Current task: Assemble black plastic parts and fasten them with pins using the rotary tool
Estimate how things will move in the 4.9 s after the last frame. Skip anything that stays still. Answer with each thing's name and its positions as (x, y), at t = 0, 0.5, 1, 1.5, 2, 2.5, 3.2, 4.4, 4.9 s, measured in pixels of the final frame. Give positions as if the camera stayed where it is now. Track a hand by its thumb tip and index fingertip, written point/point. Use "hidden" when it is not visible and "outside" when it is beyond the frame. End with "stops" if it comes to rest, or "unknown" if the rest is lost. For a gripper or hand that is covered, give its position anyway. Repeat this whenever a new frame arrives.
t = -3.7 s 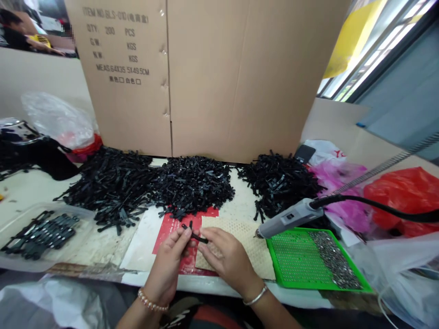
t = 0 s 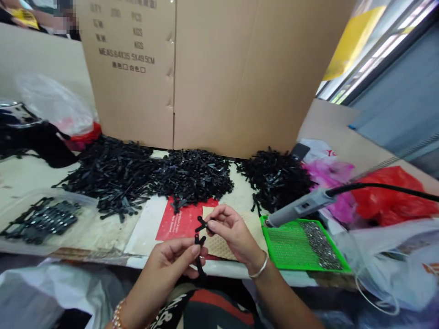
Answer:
flat black plastic arm piece: (199, 256) (202, 254) (204, 251) (203, 250) (204, 250) (206, 251) (209, 253) hidden hidden
left hand: (202, 246)/(205, 250) (208, 245)/(208, 252) (208, 242)/(208, 250) (207, 238)/(207, 246) (209, 236)/(209, 240) (212, 237)/(214, 244) (213, 239)/(214, 242) unknown

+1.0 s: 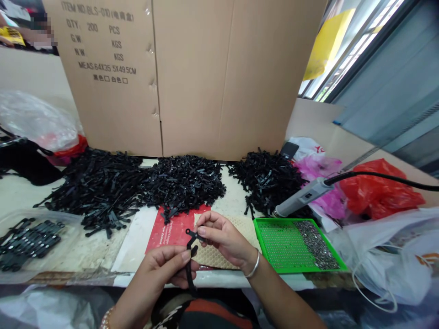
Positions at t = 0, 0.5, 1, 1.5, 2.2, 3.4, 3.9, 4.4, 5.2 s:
flat black plastic arm piece: (189, 265) (189, 264) (191, 262) (193, 264) (196, 266) hidden hidden (235, 225) (211, 226)
black plastic link piece: (194, 236) (193, 235) (195, 233) (193, 232) (196, 234) hidden hidden (245, 233) (216, 231)
left hand: (193, 254)/(195, 263) (193, 251)/(195, 258) (195, 248)/(198, 251) (197, 248)/(202, 255) (199, 251)/(203, 253) unknown
right hand: (199, 232)/(200, 227) (198, 233)/(200, 227) (195, 241)/(198, 227) stops

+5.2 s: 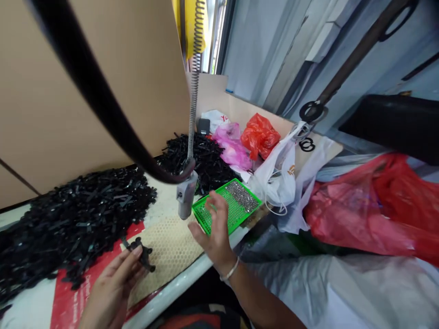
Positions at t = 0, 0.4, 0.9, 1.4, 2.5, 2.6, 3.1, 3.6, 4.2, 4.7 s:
grey electric rotary screwdriver: (186, 194) (202, 177) (237, 208) (233, 208) (221, 184) (214, 184) (208, 186) (207, 188) (197, 191) (235, 208)
flat black plastic arm piece: (135, 253) (169, 239) (187, 231) stops
black plastic link piece: (144, 254) (174, 237) (192, 230) stops
left hand: (139, 254)/(141, 249) (173, 237)/(173, 236) (195, 229)/(191, 231) stops
right hand: (186, 227)/(207, 196) (186, 194)/(188, 179) (219, 212)/(216, 209) (216, 213)/(215, 209) (207, 187)/(203, 183) (198, 187)/(195, 184) (192, 190)/(190, 187) (191, 193)/(190, 189) (179, 203)/(178, 200) (217, 212)/(217, 207)

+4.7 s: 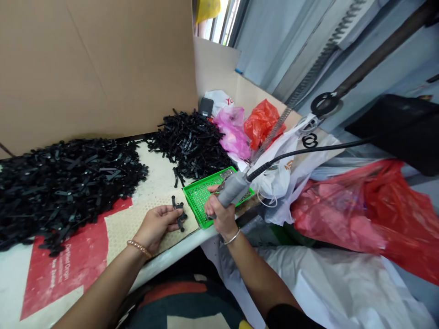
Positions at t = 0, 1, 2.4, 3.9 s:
grey electric rotary screwdriver: (230, 194) (225, 198) (211, 179) (208, 184)
right hand: (211, 196)/(211, 191) (207, 201)/(207, 196) (191, 186)/(191, 180) (187, 191)/(186, 185)

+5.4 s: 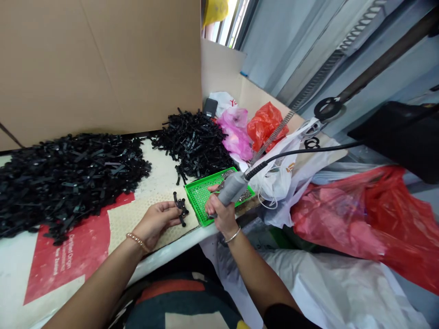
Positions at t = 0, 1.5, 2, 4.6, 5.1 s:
grey electric rotary screwdriver: (229, 192) (238, 180) (211, 172) (215, 201) hidden
flat black plastic arm piece: (179, 209) (178, 208) (177, 209) outside outside
black plastic link piece: (183, 208) (183, 207) (182, 207) outside outside
left hand: (183, 211)/(184, 207) (183, 212)/(183, 208) (185, 211)/(183, 207) outside outside
right hand: (211, 196)/(210, 191) (217, 181)/(215, 173) (193, 175)/(191, 170) (191, 208)/(198, 198) unknown

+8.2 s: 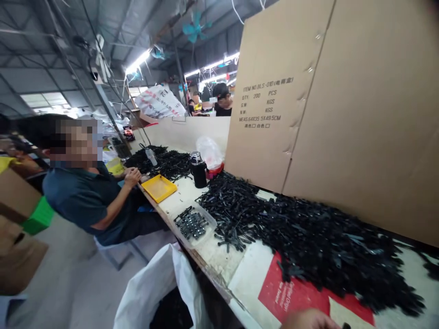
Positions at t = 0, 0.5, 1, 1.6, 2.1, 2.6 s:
flat black plastic arm piece: hidden hidden (336, 317) outside outside outside

